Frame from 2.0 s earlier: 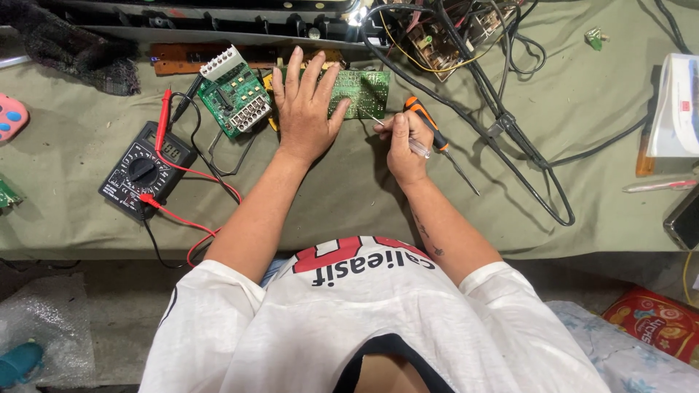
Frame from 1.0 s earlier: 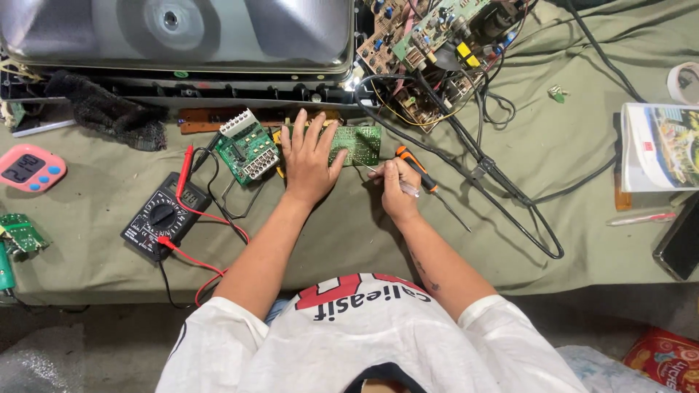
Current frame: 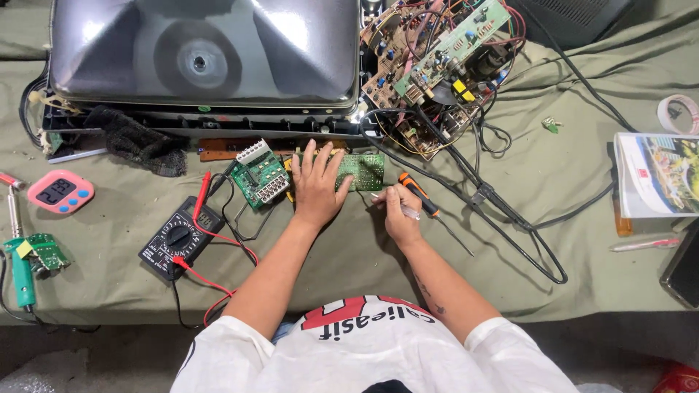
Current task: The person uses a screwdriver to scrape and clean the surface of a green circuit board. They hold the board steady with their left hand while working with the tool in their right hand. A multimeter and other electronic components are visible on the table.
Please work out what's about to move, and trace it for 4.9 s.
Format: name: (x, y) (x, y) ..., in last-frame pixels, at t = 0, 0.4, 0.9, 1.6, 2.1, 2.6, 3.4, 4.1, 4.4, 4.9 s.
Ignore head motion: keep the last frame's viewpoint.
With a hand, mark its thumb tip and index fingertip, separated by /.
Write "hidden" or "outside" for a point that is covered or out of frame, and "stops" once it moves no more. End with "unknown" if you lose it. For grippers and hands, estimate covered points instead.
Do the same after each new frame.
right hand: (390, 185)/(377, 201) (393, 185)/(380, 198) (394, 185)/(381, 199) (401, 184)/(385, 195) (401, 185)/(388, 196) (404, 186)/(389, 196) (406, 185)/(393, 195) (402, 184)/(388, 196) (402, 185)/(388, 197) (391, 187)/(382, 197)

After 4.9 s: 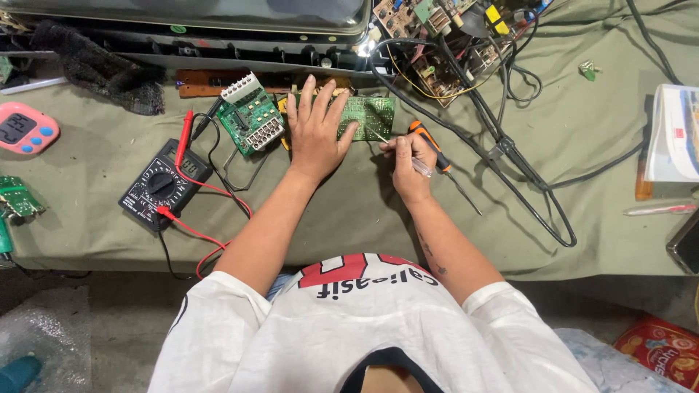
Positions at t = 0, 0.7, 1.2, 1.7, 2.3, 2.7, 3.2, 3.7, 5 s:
small clear-handled tester screwdriver: (403, 154) (388, 153) (377, 154) (375, 160) (375, 162) (374, 163) (374, 167) (373, 167) (366, 165)
left hand: (359, 121)/(347, 91) (356, 123)/(346, 93) (356, 121)/(347, 94) (357, 121)/(347, 93) (357, 122)/(347, 93) (357, 123)/(349, 95) (365, 136)/(349, 92) (365, 134)/(349, 93) (358, 134)/(349, 95)
right hand: (401, 136)/(389, 148) (381, 154)/(379, 146) (363, 154)/(364, 136) (362, 159)/(361, 144) (362, 161)/(356, 152) (361, 164)/(358, 158) (362, 169)/(361, 170) (362, 167)/(360, 171) (353, 164)/(351, 170)

